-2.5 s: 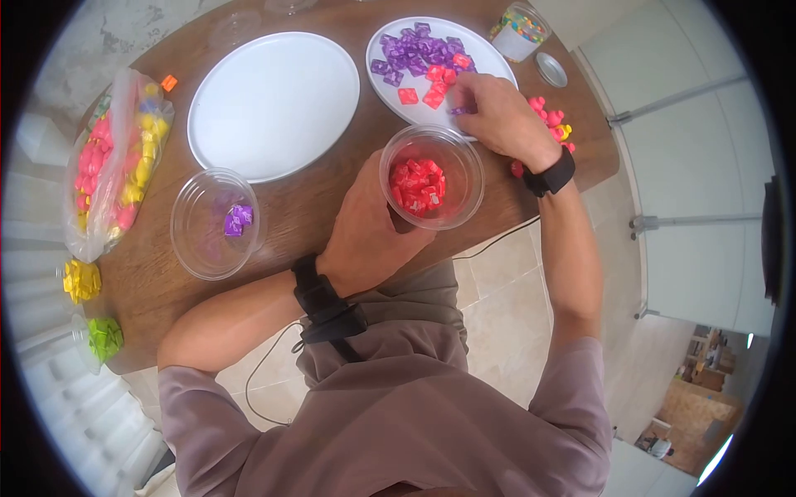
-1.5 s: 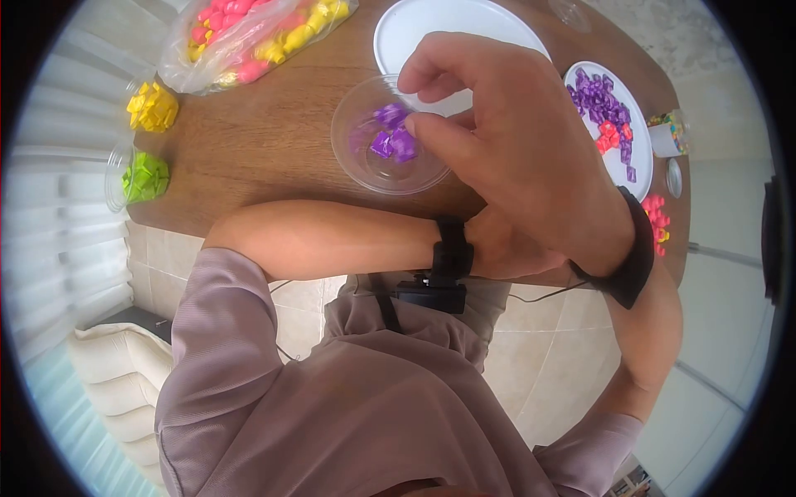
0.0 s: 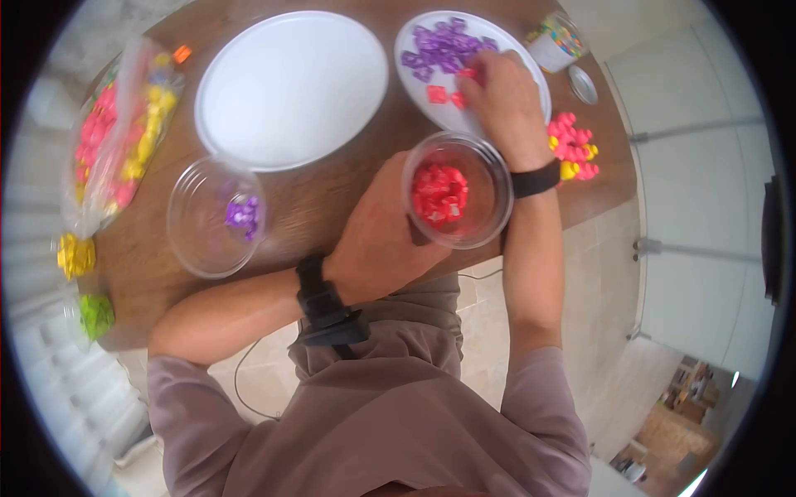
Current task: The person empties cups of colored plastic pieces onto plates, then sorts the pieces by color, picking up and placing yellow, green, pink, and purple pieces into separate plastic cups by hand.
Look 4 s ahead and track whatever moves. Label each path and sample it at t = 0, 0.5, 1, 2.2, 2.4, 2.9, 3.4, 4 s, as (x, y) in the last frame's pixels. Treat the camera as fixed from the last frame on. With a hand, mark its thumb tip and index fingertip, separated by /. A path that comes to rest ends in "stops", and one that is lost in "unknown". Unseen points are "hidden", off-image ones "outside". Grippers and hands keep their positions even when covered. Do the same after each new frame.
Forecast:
clear plastic cup of pink pieces: (453, 190) (439, 191) (409, 182) (450, 192) stops
pink plastic piece: (495, 63) (495, 63) (495, 63) (495, 63) (495, 63) (484, 137) hidden hidden
left hand: (453, 235)/(441, 147) (447, 237)/(437, 154) (416, 223)/(417, 146) (456, 232)/(442, 151) stops
right hand: (467, 77)/(475, 66) (481, 75)/(486, 72) (467, 83)/(473, 75) (523, 65)/(519, 56) (499, 63)/(504, 56) (525, 105)/(513, 89) (471, 102)/(463, 81) (473, 108)/(472, 89)

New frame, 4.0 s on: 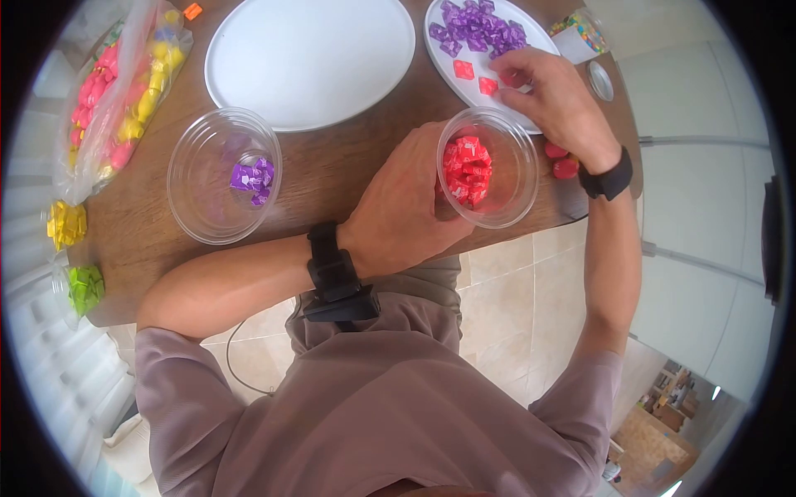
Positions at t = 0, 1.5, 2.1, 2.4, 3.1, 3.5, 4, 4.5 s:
clear plastic cup of pink pieces: (483, 168) (479, 169) (487, 170) (488, 170) (490, 169) (490, 170) (499, 171) (498, 165)
pink plastic piece: (488, 86) (512, 79) (495, 81) (493, 56) (502, 47) hidden hidden hidden
pink plastic piece: (463, 70) (463, 70) (463, 70) (463, 70) (463, 70) (474, 76) (541, 128) hidden
left hand: (480, 212)/(478, 129) (473, 213)/(473, 128) (474, 211)/(478, 135) (476, 209)/(474, 135) (476, 208)/(472, 138) (473, 197)/(470, 135) (484, 198)/(474, 146) (486, 198)/(476, 142)
right hand: (502, 88)/(501, 70) (510, 80)/(514, 71) (495, 86)/(500, 71) (487, 66)/(493, 52) (495, 60)/(490, 40) (480, 83)/(468, 69) (546, 140)/(532, 117) (575, 130)/(563, 110)

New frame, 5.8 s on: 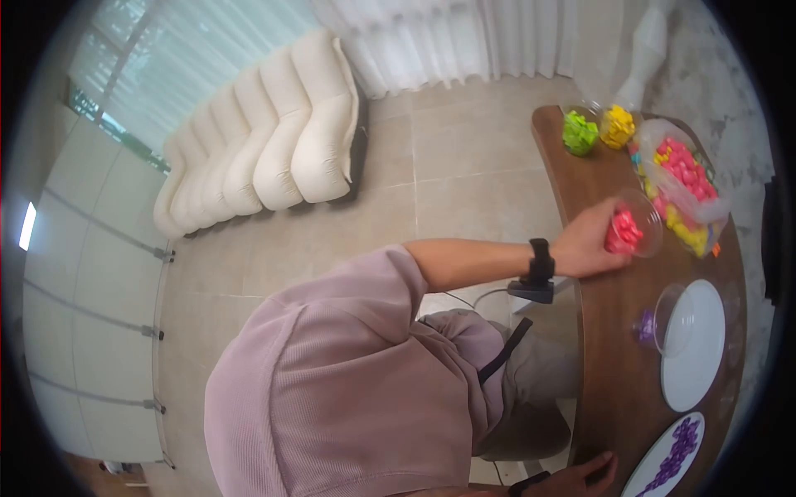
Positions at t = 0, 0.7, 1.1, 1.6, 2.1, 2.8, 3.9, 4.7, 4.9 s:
clear plastic cup of purple pieces: (667, 322) (667, 322) (667, 322) (667, 322) (663, 338) (655, 416) stops
left hand: (625, 260)/(623, 206) (615, 267)/(613, 196) (610, 261)/(617, 200) (628, 344)/(658, 273) (636, 358)/(668, 305) (626, 418)/(668, 406) stops
right hand: (615, 450)/(614, 455) (613, 419)/(617, 425) (612, 437)/(615, 439) (614, 439)/(621, 437) (639, 456)/(652, 463) (650, 481)/(650, 483) (674, 445)/(679, 445) (683, 444)/(688, 442) (686, 439)/(693, 435)

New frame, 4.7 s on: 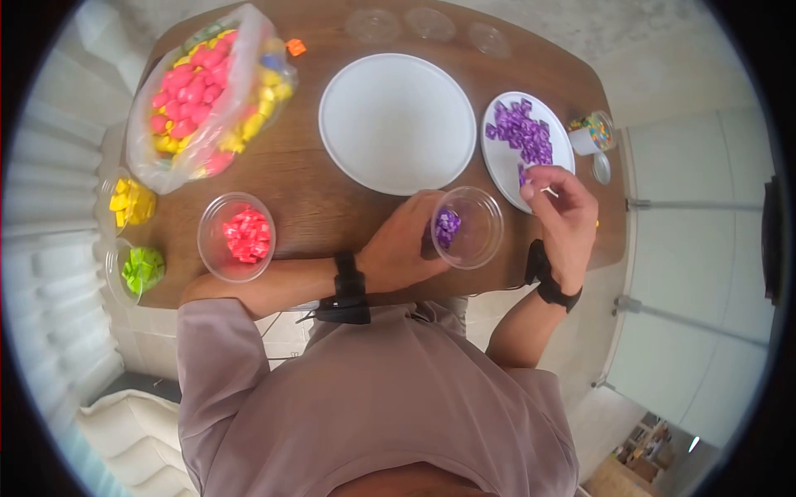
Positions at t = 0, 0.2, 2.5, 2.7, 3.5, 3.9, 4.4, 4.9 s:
right hand: (523, 188)/(524, 174) (520, 188)/(520, 170) (508, 153)/(510, 150) (504, 155)/(511, 155) (516, 149)/(525, 144) (515, 147)/(524, 144) (526, 154)/(529, 157) (518, 158)/(519, 142)

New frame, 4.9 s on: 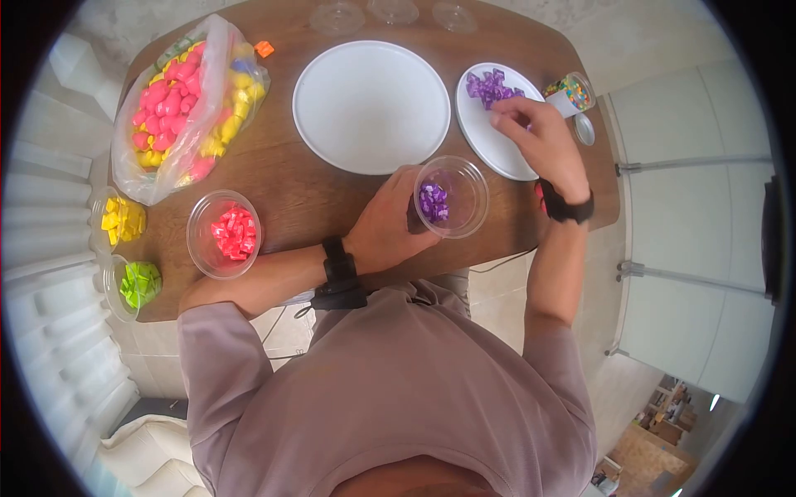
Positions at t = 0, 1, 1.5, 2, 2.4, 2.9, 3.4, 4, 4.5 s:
purple plastic piece: hidden (483, 107) (482, 103) (478, 143) hidden hidden hidden hidden hidden
right hand: (494, 122)/(493, 108) (486, 123)/(491, 110) (484, 112)/(481, 97) (484, 155)/(475, 138) (511, 131)/(513, 119) (506, 126)/(510, 117) (504, 124)/(505, 116) (509, 123)/(517, 108) (498, 130)/(504, 117)

